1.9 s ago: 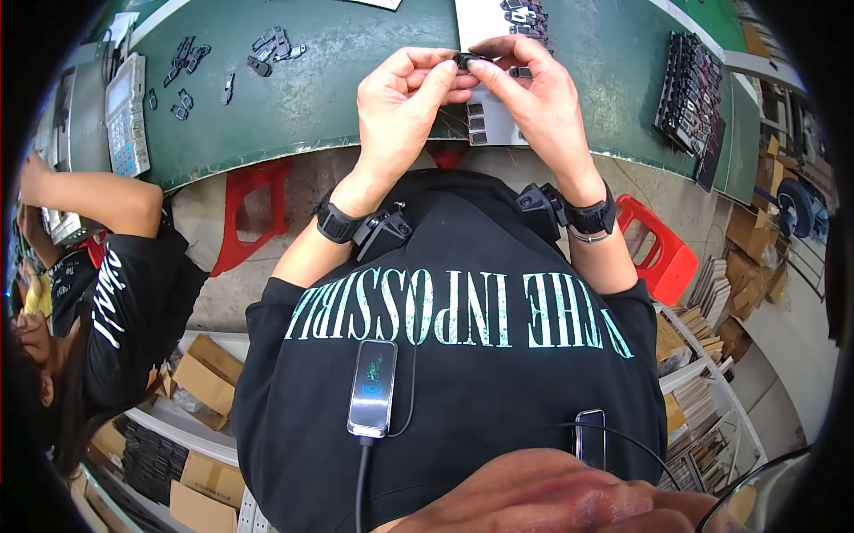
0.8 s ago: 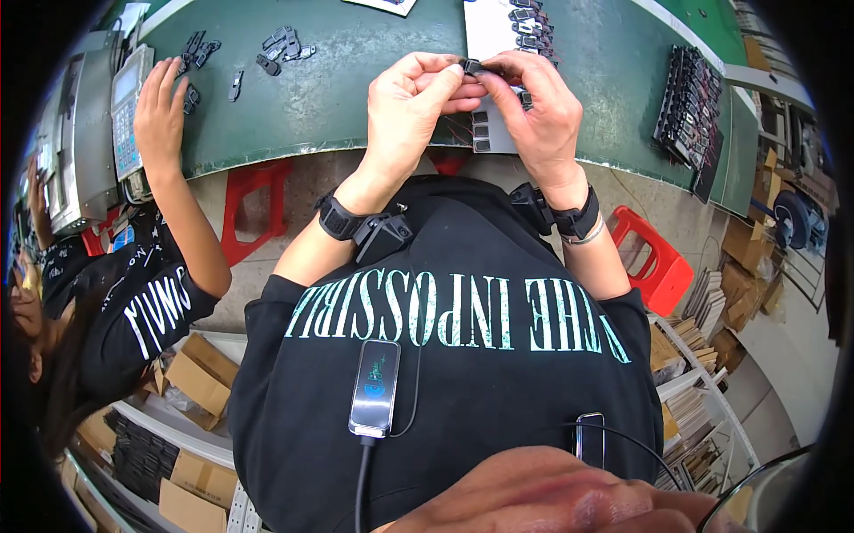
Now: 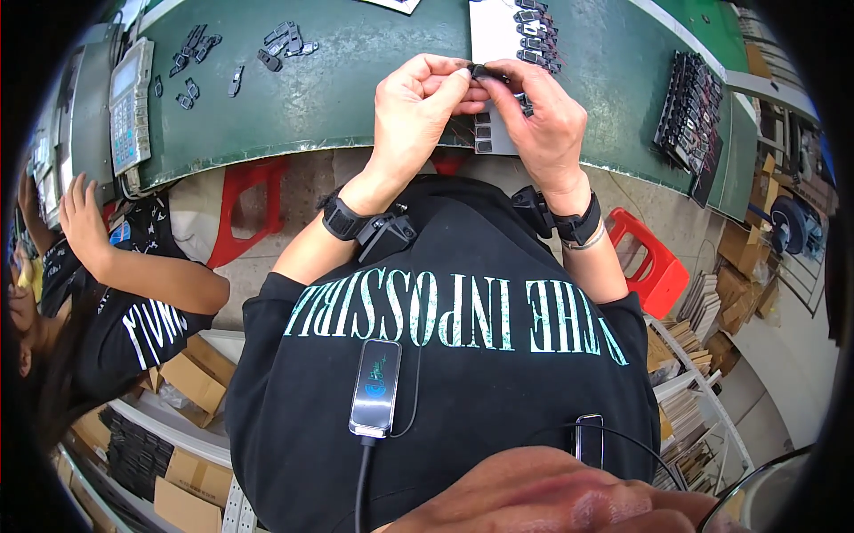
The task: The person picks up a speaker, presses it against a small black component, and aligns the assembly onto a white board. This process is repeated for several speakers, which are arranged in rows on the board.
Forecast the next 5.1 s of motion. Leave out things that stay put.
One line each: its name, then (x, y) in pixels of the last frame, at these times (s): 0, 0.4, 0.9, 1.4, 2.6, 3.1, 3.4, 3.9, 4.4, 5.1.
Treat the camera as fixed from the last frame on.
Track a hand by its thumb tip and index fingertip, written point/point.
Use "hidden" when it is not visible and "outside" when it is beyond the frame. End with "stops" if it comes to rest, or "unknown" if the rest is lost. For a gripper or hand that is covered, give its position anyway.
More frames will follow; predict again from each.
black housing with wired speaker: (478, 71) (478, 73) (481, 85) (482, 93) (472, 83) (477, 19) (492, 9) stops
left hand: (462, 70)/(467, 66) (463, 74)/(467, 70) (467, 84)/(469, 76) (466, 95)/(475, 83) (454, 80)/(456, 71) (473, 18)/(462, 17) (478, 8)/(461, 3) (381, 31)/(372, 23) (313, 47)/(309, 47) (452, 68)/(457, 81)
right hand: (492, 83)/(494, 66) (492, 85)/(494, 70) (491, 91)/(489, 72) (491, 98)/(492, 68) (500, 99)/(504, 72) (488, 130)/(488, 117) (494, 129)/(490, 113) (498, 128)/(491, 110) (498, 127)/(491, 109) (495, 129)/(485, 113)

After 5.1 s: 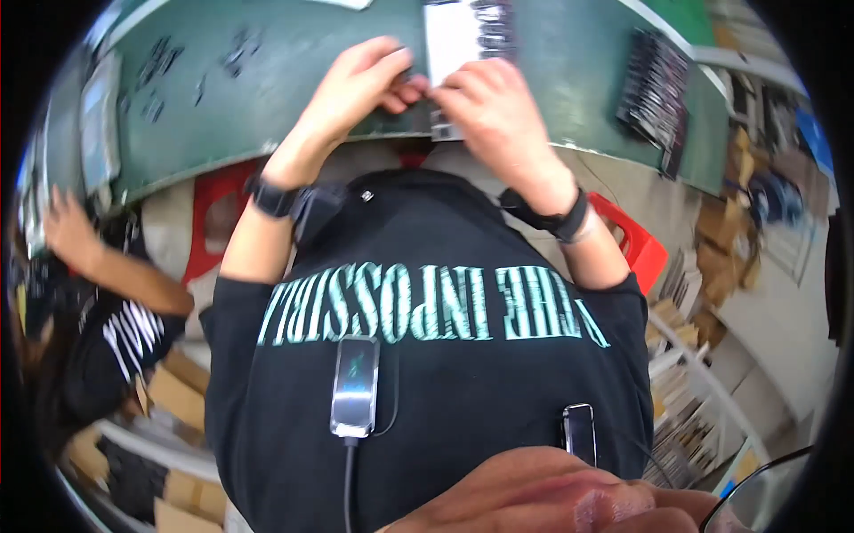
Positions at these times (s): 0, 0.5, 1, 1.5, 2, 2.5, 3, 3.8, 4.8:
black plastic housing: (403, 80) (362, 83) (357, 79) (352, 71) (407, 66) (425, 61) (409, 59) (425, 68) (444, 9)
small wired speaker: hidden hidden hidden hidden (459, 68) (439, 62) (410, 57) (427, 68) (447, 8)
left hand: (407, 55)/(413, 67) (390, 56)/(397, 65) (384, 54)/(390, 65) (376, 47)/(382, 56) (405, 49)/(407, 34) (417, 63)/(420, 47) (378, 55)/(390, 42) (409, 66)/(419, 56) (432, 2)/(416, 4)
right hand: (452, 110)/(442, 94) (433, 104)/(435, 91) (435, 99)/(441, 90) (438, 96)/(434, 90) (471, 85)/(457, 63) (448, 67)/(443, 55) (412, 52)/(409, 42) (431, 68)/(428, 52) (454, 118)/(440, 102)

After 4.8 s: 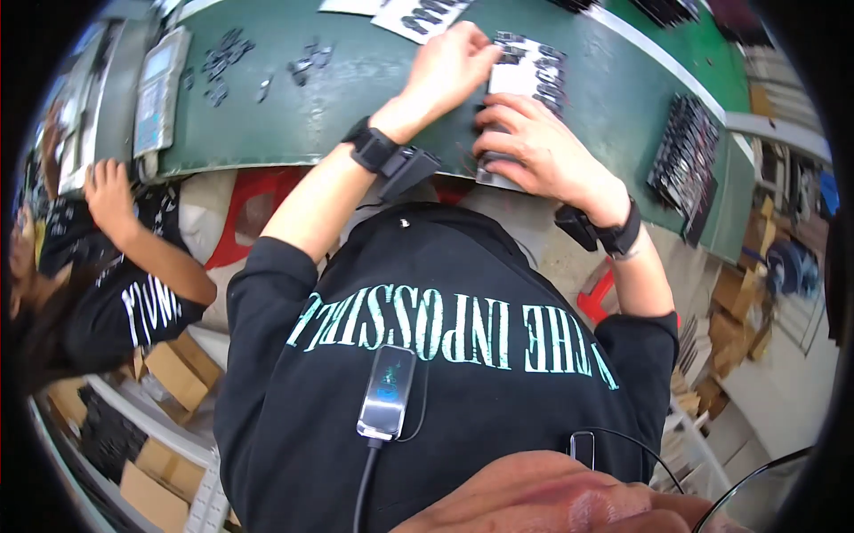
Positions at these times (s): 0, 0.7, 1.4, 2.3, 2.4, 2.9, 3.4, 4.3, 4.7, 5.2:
black plastic housing: hidden hidden (396, 87) (389, 120) (389, 124) (385, 143) (441, 109) (460, 118) (463, 125) (473, 128)
small wired speaker: hidden hidden (513, 139) (498, 127) (486, 124) (483, 120) (470, 112) (466, 117) (467, 124) (474, 129)
left hand: (497, 54)/(482, 52) (331, 57)/(325, 52) (383, 92)/(380, 79) (429, 119)/(430, 106) (420, 112)/(421, 98) (374, 130)/(389, 117) (427, 121)/(428, 104) (448, 126)/(452, 111) (449, 132)/(455, 118) (455, 136)/(462, 122)
right hand: (499, 166)/(489, 150) (503, 161)/(489, 146) (517, 144)/(511, 134) (516, 141)/(512, 126) (502, 137)/(500, 122) (488, 126)/(485, 114) (476, 120)/(478, 106) (473, 124)/(473, 112) (472, 130)/(472, 116) (475, 132)/(479, 110)

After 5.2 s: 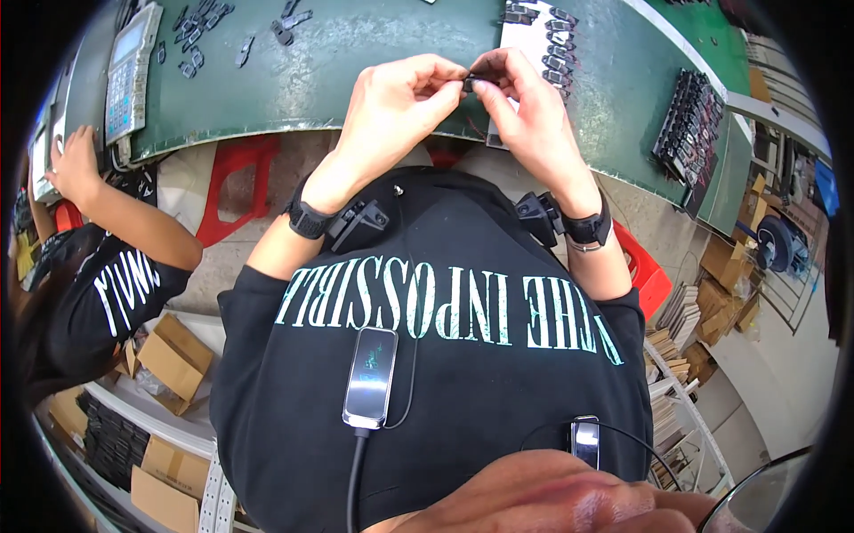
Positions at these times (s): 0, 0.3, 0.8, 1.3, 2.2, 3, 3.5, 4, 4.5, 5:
black plastic housing: (471, 83) (516, 43) stops
small wired speaker: (471, 84) (512, 42) stops
black plastic housing: hidden hidden hidden hidden hidden outside (468, 26) (482, 50) (481, 60) (490, 70)
small wired speaker: (495, 139) (495, 139) (495, 139) (495, 139) (488, 133) (505, 82) (472, 40) (479, 56) (479, 63) (486, 72)
left hand: (455, 88)/(461, 75) (453, 82)/(459, 70) (464, 74)/(479, 56) (456, 77)/(475, 58) (302, 19)/(303, 6) outside (452, 38)/(461, 37) (464, 57)/(471, 53) (463, 63)/(473, 58) (470, 72)/(474, 75)
right hand: (476, 84)/(480, 62) (527, 48)/(529, 35) (549, 42)/(531, 18) (546, 57)/(532, 32) (497, 134)/(483, 119) (511, 86)/(506, 63) (485, 45)/(482, 34) (490, 60)/(488, 49) (490, 67)/(485, 50) (498, 78)/(499, 65)

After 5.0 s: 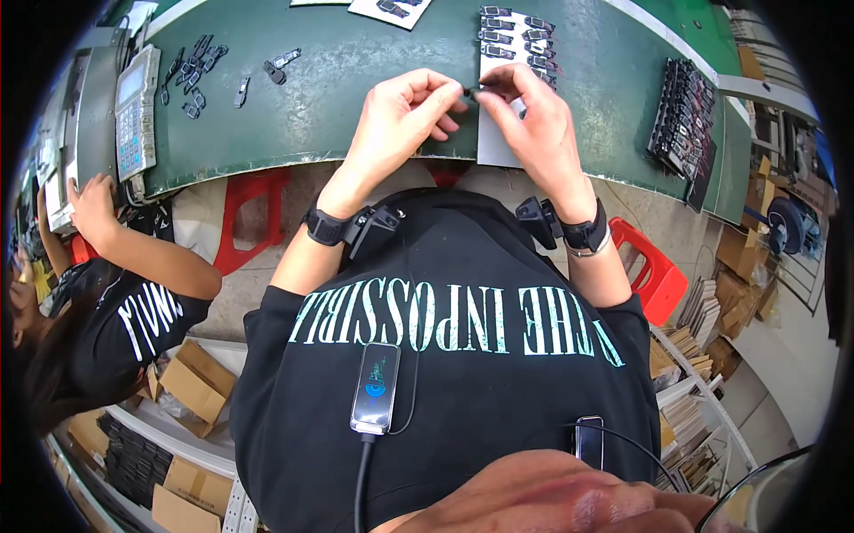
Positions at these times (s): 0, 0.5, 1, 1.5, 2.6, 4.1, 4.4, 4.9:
black plastic housing: (472, 92) (507, 73) (463, 46) stops
small wired speaker: (471, 92) (503, 73) (460, 47) stops
pile of black plastic housings: (195, 67) (195, 67) (195, 67) (195, 67) (200, 67) (260, 59) (246, 67) (246, 67)
left hand: (459, 92)/(463, 94) (457, 97)/(459, 101) (443, 94)/(440, 88) (301, 87)/(296, 73) (196, 70)/(184, 51) (235, 62)/(226, 45) (225, 65)/(219, 50) (428, 52)/(427, 23)
right hand: (486, 95)/(486, 82) (513, 74)/(514, 64) (550, 80)/(547, 66) (574, 82)/(565, 89) (571, 91)/(562, 73) (647, 125)/(624, 124) (562, 117)/(558, 118) (490, 154)/(490, 126)

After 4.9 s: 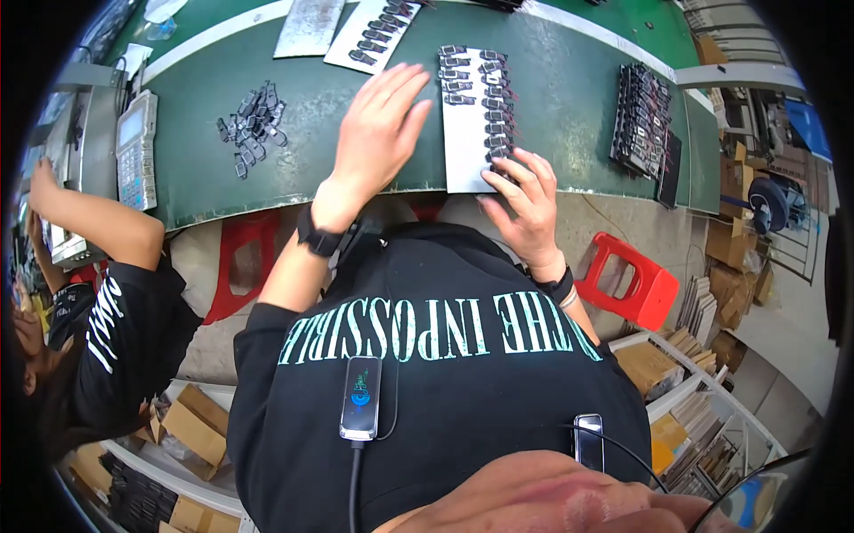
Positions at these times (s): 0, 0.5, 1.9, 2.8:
white board with one row of parts: (374, 32) (374, 32) (394, 33) (392, 30)
small black oblong part: (362, 57) (362, 57) (390, 68) (402, 87)
left hand: (426, 106)/(424, 78) (473, 75)/(465, 37) (383, 81)/(360, 50) (397, 98)/(398, 85)
right hand: (487, 199)/(486, 173) (548, 147)/(546, 135) (559, 153)/(545, 163) (550, 139)/(535, 143)

